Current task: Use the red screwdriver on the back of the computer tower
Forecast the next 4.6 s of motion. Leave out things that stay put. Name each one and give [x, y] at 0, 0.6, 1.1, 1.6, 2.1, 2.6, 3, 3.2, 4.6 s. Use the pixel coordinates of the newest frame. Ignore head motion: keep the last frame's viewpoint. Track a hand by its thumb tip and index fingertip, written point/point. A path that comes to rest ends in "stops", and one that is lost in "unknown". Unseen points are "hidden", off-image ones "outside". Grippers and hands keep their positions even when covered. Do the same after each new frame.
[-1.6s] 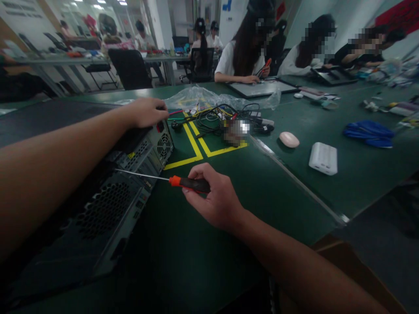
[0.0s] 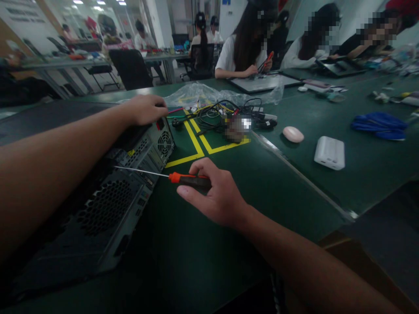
right hand: [178, 188]/[191, 181] [183, 188]/[192, 182] [182, 189]/[191, 183] [175, 189]/[185, 185] [182, 188]/[187, 184] [181, 186]/[185, 181] [177, 182]/[183, 186] [179, 195]/[187, 183] [179, 189]/[187, 182]

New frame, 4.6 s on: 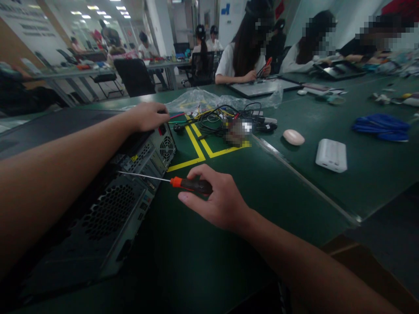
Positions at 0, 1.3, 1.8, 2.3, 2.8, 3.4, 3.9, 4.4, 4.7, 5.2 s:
right hand: [180, 193]/[188, 186] [181, 186]/[189, 189] [187, 192]/[194, 186] [185, 192]/[193, 187] [185, 192]/[194, 186] [181, 185]/[186, 188] [185, 192]/[190, 187] stops

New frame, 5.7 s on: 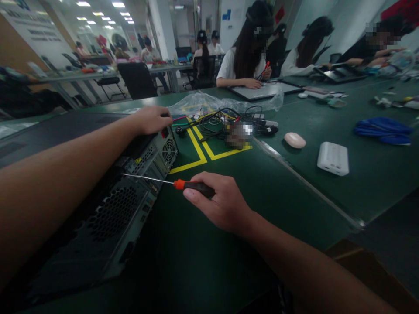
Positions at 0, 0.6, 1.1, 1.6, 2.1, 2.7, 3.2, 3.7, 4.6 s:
right hand: [183, 192]/[189, 192] [186, 197]/[192, 192] [184, 192]/[189, 191] [186, 199]/[191, 191] [187, 196]/[191, 192] [181, 201]/[187, 189] [186, 196]/[189, 192] [185, 189]/[186, 187] [188, 195]/[194, 189]

